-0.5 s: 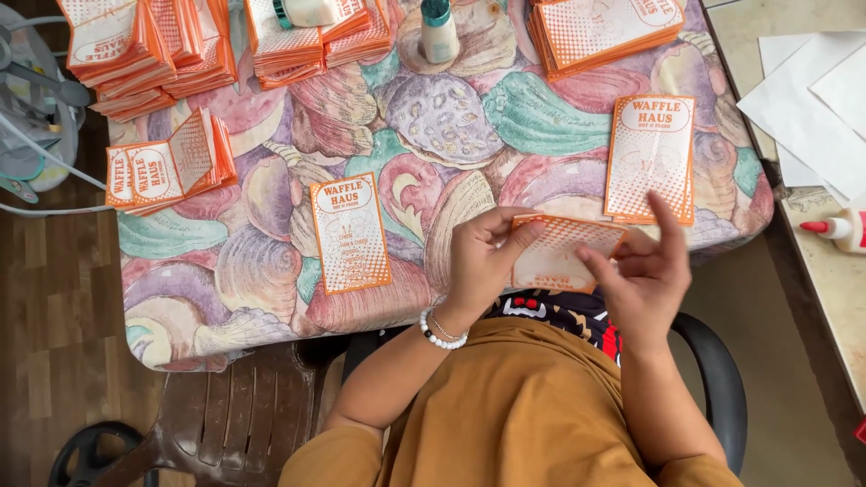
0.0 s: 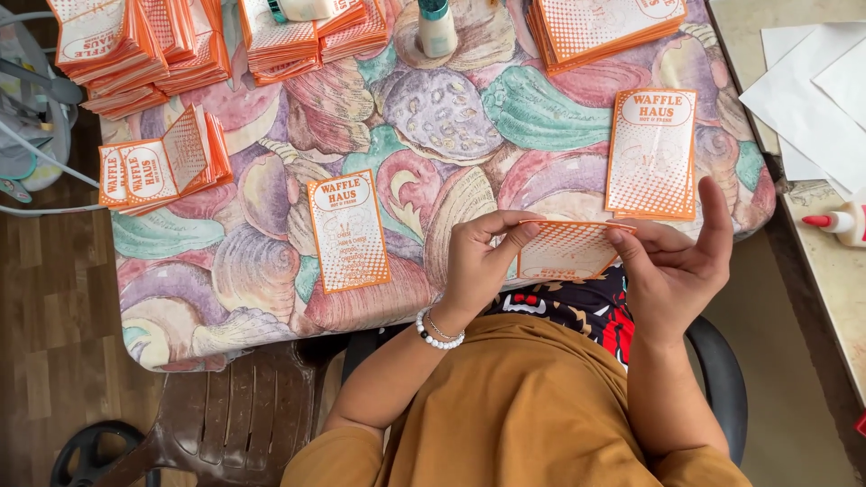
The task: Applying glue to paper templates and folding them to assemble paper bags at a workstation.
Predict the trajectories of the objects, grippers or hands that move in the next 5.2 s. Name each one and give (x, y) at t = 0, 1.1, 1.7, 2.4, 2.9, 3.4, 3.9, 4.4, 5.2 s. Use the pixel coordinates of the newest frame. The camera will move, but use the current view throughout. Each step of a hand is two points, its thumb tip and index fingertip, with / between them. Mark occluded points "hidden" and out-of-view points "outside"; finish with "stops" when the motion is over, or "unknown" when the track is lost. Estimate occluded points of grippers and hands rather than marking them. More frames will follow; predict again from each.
orange and white Waffle Haus paper bag: (568, 249) (522, 253) (508, 215) (569, 223) (568, 224) (557, 219) (501, 209) (453, 182) (652, 136)
left hand: (536, 227)/(540, 220) (531, 221)/(536, 218) (453, 180)/(465, 176) (499, 209)/(493, 218) (499, 209)/(499, 204) (488, 203)/(490, 203) (482, 185)/(490, 186) (407, 173)/(415, 178) (386, 228)/(353, 204)
right hand: (615, 228)/(708, 186) (560, 215)/(565, 217) (525, 221)/(563, 150) (652, 216)/(717, 148) (647, 200)/(713, 152) (640, 192)/(685, 151) (502, 184)/(509, 186) (649, 180)/(629, 196) (681, 150)/(715, 94)

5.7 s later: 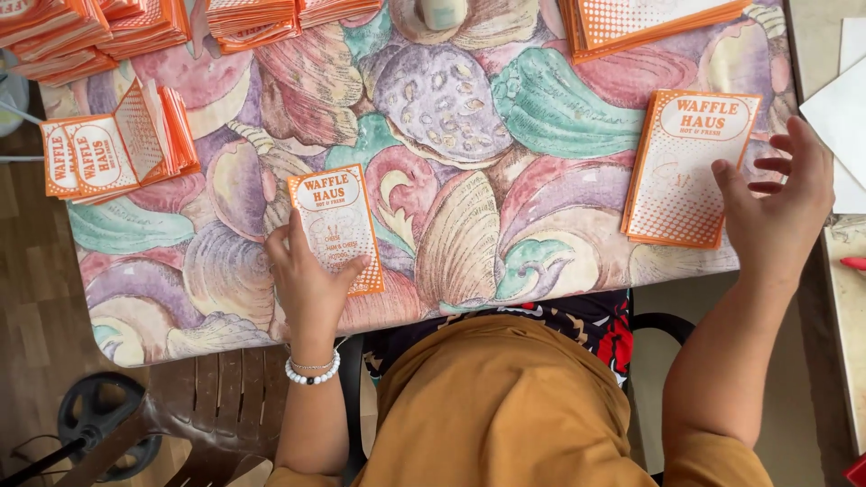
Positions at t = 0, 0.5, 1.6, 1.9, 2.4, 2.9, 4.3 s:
Waffle Haus paper bag template: (336, 227) (422, 214) (534, 218) (564, 197) (565, 189) (561, 187) (585, 182)
white glue bottle with red nozzle: (857, 262) (857, 262) (857, 262) (857, 262) outside outside (682, 272)
left hand: (367, 260)/(295, 213) (411, 231)/(394, 217) (517, 203)/(476, 150) (484, 199)/(441, 132) (554, 224)/(586, 192) (557, 216)/(586, 196) (591, 244)/(630, 203)
right hand: (724, 164)/(791, 120) (639, 202)/(662, 177) (553, 251)/(592, 205) (636, 176)/(664, 144) (829, 184)/outside outside (651, 262)/(705, 242)

